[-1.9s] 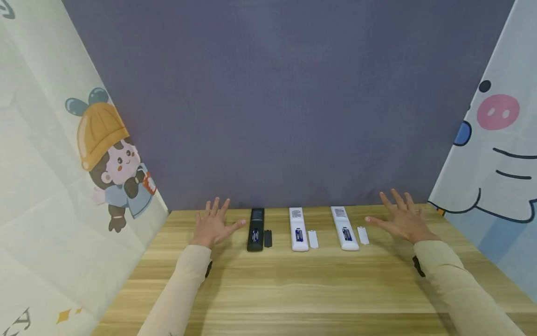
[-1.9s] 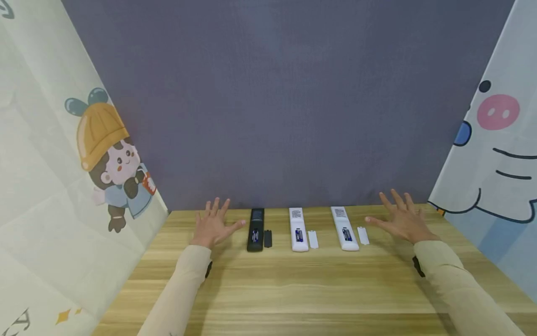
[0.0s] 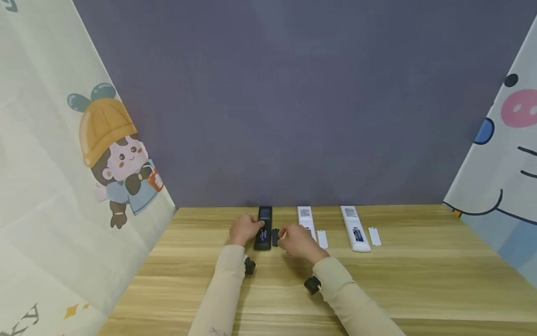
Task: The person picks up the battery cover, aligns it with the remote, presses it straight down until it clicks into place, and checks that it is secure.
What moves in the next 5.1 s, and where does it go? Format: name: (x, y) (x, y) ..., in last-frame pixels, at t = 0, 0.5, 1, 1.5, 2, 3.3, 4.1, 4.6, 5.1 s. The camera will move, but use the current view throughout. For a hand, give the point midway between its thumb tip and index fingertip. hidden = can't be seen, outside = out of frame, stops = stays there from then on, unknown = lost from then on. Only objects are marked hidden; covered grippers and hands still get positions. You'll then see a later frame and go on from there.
black remote control: (264, 228) (265, 228) (271, 220) (271, 221) (272, 221) (273, 218) stops
black battery cover: (275, 237) (274, 234) (280, 227) (280, 227) (282, 226) (274, 222) stops
left hand: (262, 226) (263, 225) (267, 219) (268, 218) (269, 218) (269, 215) stops
right hand: (281, 242) (279, 233) (283, 231) (285, 227) (285, 222) (277, 216) stops

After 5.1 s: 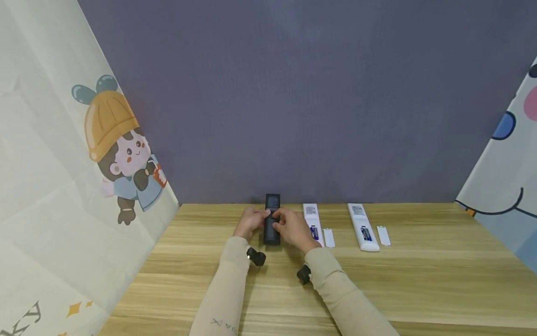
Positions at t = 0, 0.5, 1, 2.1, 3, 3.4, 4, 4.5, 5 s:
left hand: (271, 215) (271, 214) (270, 214) (270, 216) (269, 217) (269, 220) stops
right hand: (275, 221) (275, 221) (275, 221) (275, 222) (275, 224) (275, 227) (273, 233) stops

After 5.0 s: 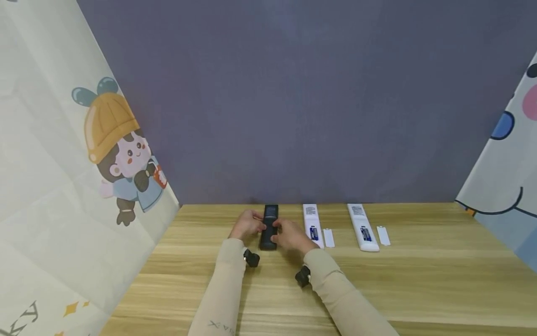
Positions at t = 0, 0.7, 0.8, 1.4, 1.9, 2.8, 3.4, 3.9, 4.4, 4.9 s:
left hand: (266, 223) (286, 209) (291, 210) (309, 228) (314, 227) (317, 226) (311, 225) stops
right hand: (274, 232) (313, 216) (322, 223) (331, 237) (332, 238) (331, 235) (332, 236) (332, 235) (332, 234) (331, 226)

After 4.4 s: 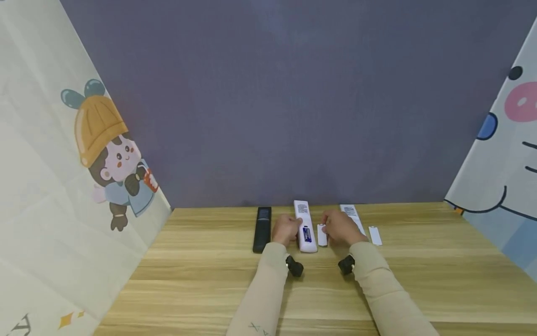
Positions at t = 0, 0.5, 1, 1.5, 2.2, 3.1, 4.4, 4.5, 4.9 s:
white battery cover: (322, 235) (320, 227) (315, 225) (311, 225) (308, 228) stops
right hand: (326, 228) (324, 221) (319, 219) (316, 218) (312, 222) stops

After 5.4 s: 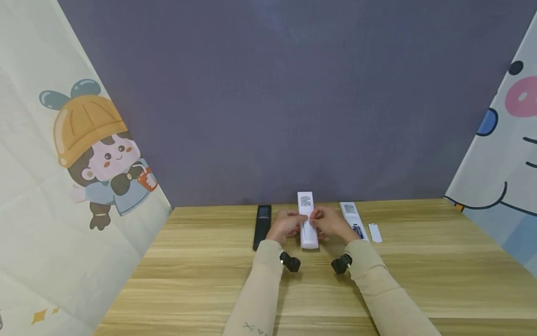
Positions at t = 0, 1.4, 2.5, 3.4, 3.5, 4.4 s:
white remote control: (308, 220) (303, 218) (302, 219) (300, 231) stops
white battery cover: (309, 231) (304, 229) (304, 230) (302, 242) stops
left hand: (307, 217) (302, 218) (301, 219) (299, 231) (299, 232) (298, 236)
right hand: (314, 224) (310, 221) (310, 222) (309, 230) stops

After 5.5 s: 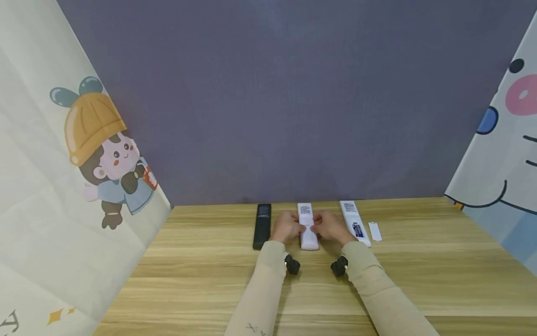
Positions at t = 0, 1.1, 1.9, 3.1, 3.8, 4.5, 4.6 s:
left hand: (305, 226) (306, 219) (337, 209) (355, 216) stops
right hand: (316, 226) (354, 192) (379, 221) (379, 226) stops

